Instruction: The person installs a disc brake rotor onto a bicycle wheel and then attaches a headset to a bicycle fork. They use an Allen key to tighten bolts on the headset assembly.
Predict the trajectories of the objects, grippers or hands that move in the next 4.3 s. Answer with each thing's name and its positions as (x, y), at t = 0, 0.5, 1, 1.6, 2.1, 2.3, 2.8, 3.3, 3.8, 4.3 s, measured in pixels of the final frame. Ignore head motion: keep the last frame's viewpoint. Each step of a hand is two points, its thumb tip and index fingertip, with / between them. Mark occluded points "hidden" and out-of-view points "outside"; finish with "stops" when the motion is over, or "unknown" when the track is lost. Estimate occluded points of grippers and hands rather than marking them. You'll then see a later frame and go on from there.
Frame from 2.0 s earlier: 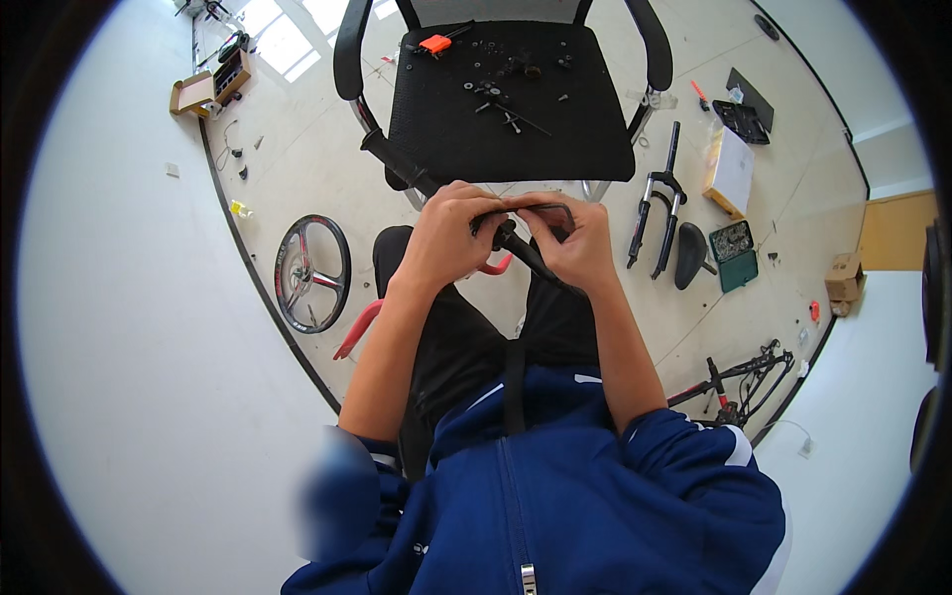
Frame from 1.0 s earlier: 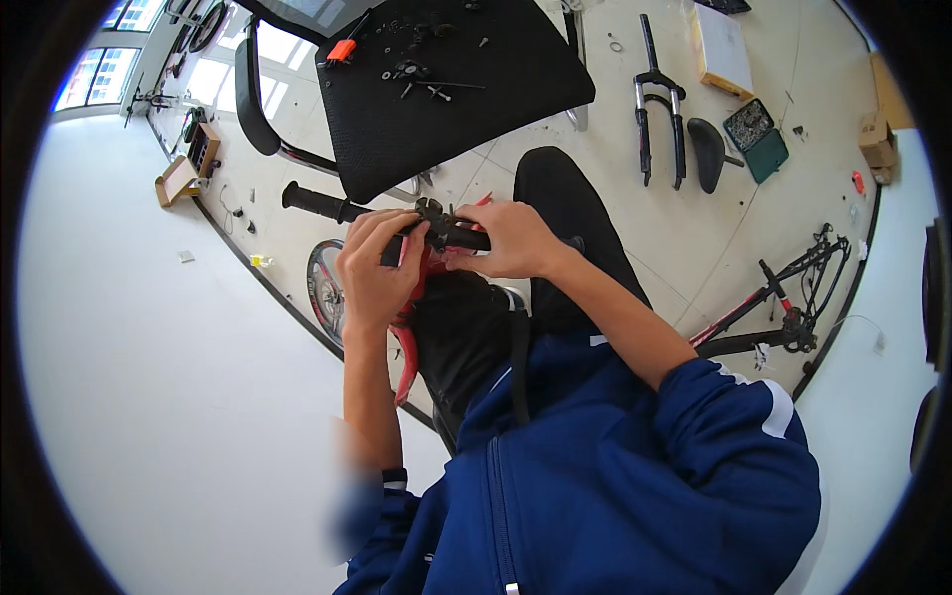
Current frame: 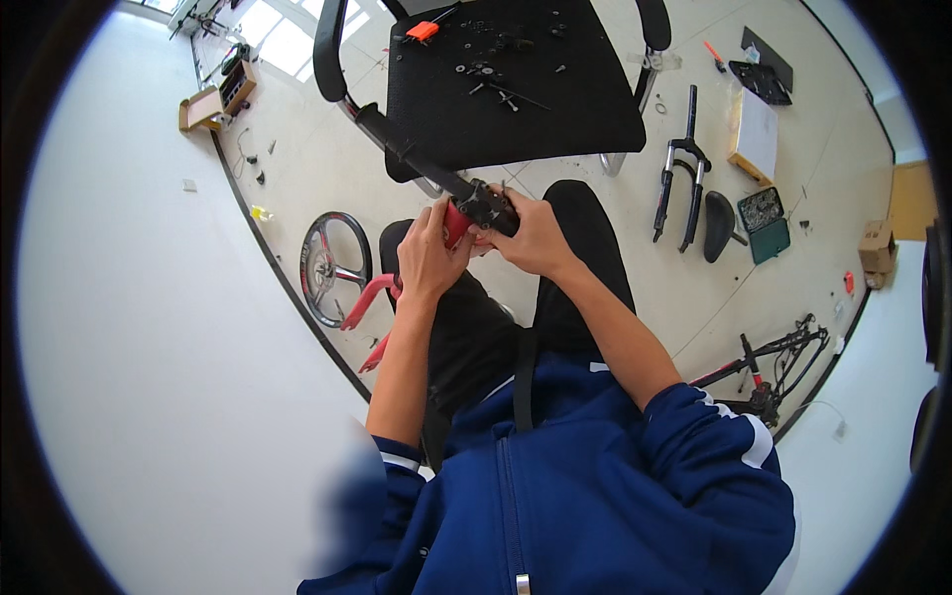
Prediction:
red bicycle fork with black handlebar assembly: (467, 213) (467, 201) (474, 201) (481, 204) (487, 202) (485, 205) (486, 205) (486, 203) (489, 189) (503, 192)
black Allen key: hidden (525, 162) (533, 164) (554, 187) hidden hidden hidden (542, 174) (535, 131) (617, 112)
left hand: (470, 231)/(446, 196) (471, 233)/(444, 218) (480, 233)/(452, 218) (485, 235)/(458, 218) (490, 231)/(462, 215) (488, 234)/(460, 221) (489, 237)/(461, 220) (489, 239)/(457, 224) (501, 186)/(495, 153) (527, 181)/(535, 170)
right hand: (475, 231)/(486, 189) (492, 206)/(501, 171) (501, 206)/(513, 173) (514, 210)/(523, 168) (520, 208)/(525, 166) (500, 191)/(525, 166) (491, 185)/(516, 171) (522, 206)/(530, 167) (509, 155)/(519, 150) (575, 119)/(575, 118)

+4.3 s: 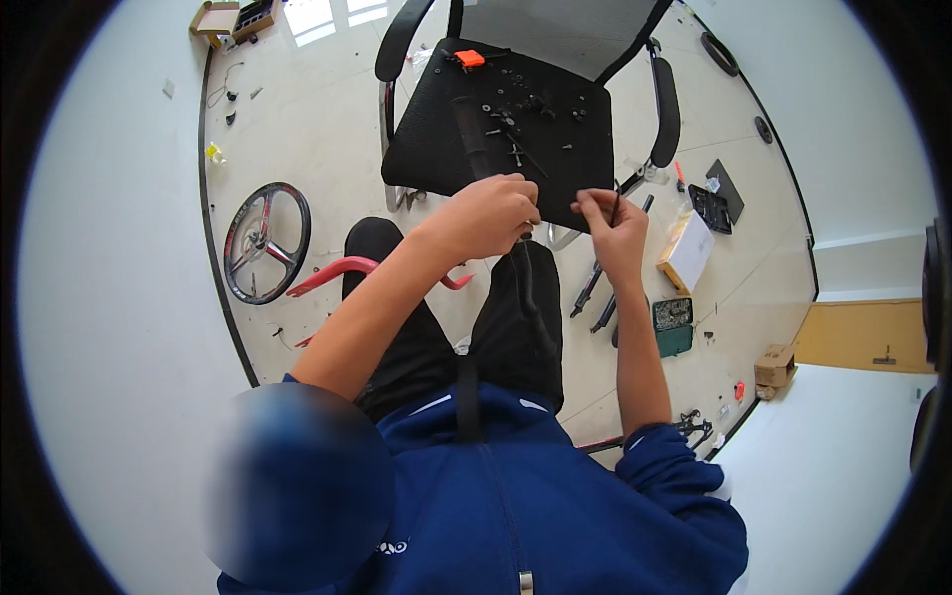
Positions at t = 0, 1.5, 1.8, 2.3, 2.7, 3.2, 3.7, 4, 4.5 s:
red bicycle fork with black handlebar assembly: (498, 231) (499, 236) (501, 236) (498, 238) (490, 229) (509, 244) (509, 248) (500, 249) (499, 250)
black Allen key: (616, 204) (563, 232) (546, 206) (574, 219) (569, 163) (575, 223) (549, 248) (558, 245) (565, 241)
left hand: (524, 230)/(533, 223) (520, 213)/(502, 201) (531, 214)/(513, 213) (530, 205)/(511, 224) (483, 233)/(474, 249) (522, 222)/(532, 217) (522, 240)/(542, 235) (527, 244)/(541, 237) (529, 239)/(542, 228)
right hand: (582, 196)/(580, 195) (572, 224)/(553, 232) (545, 211)/(535, 222) (547, 212)/(547, 213) (555, 161)/(563, 168) (582, 212)/(557, 227) (543, 251)/(542, 244) (559, 254)/(564, 237) (547, 237)/(556, 225)

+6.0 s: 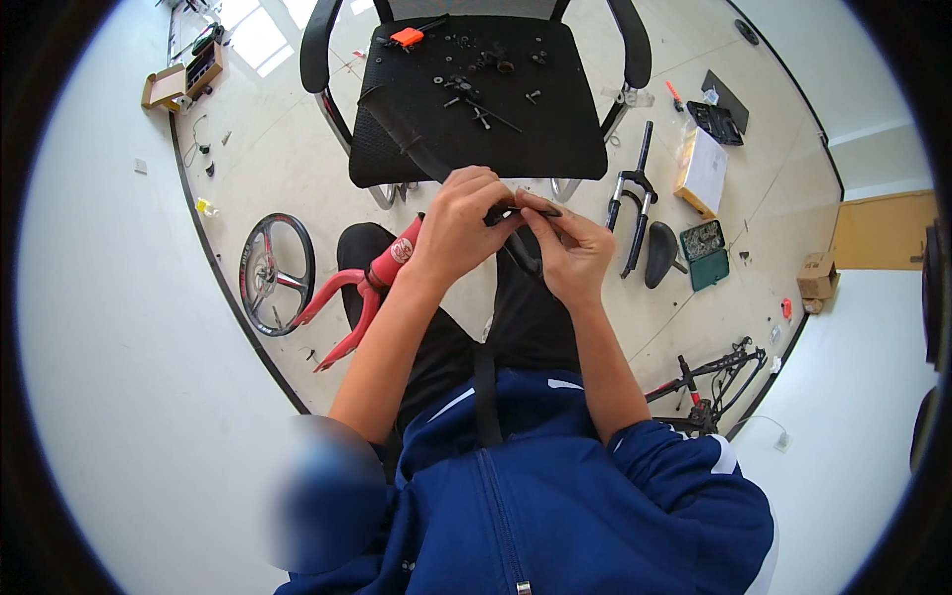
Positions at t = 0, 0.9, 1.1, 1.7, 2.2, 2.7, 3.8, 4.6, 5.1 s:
black Allen key: (533, 211) (549, 215) (537, 212) (543, 202) (543, 233) (546, 219) (546, 211) (561, 225) (541, 231)
right hand: (527, 216)/(524, 197) (535, 216)/(530, 196) (534, 215)/(534, 199) (532, 212)/(537, 199) (532, 231)/(528, 215) (529, 224)/(537, 207) (534, 218)/(542, 199) (534, 213)/(546, 193) (534, 227)/(523, 207)

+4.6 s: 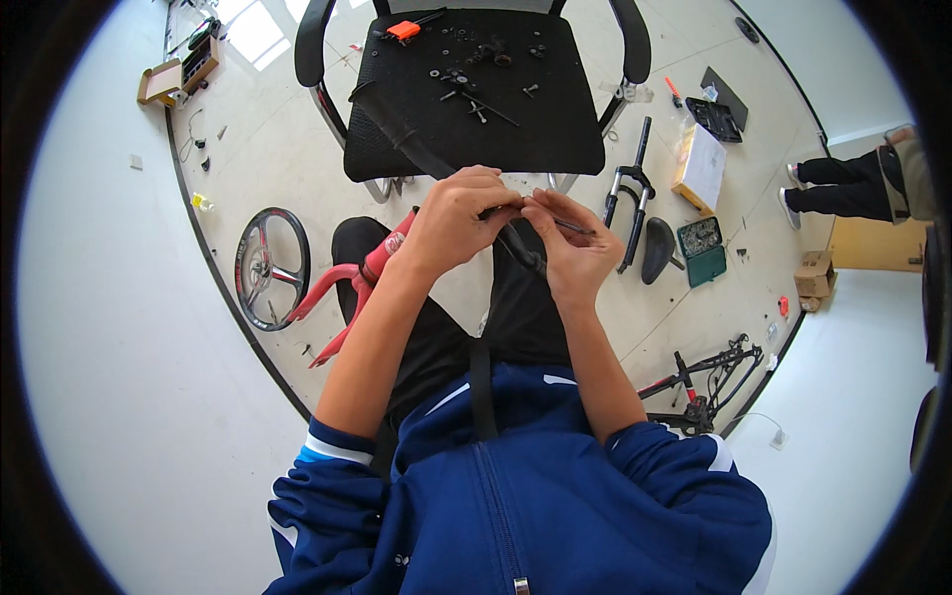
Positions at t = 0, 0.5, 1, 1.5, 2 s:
black Allen key: (558, 222) (537, 227) (545, 207) (550, 213) (580, 197)
left hand: (509, 212)/(517, 199) (495, 216)/(512, 204) (502, 211)/(499, 199) stops
right hand: (531, 209)/(542, 189) (530, 223)/(520, 202) (534, 208)/(537, 190) (531, 208)/(532, 188) (555, 195)/(545, 189)

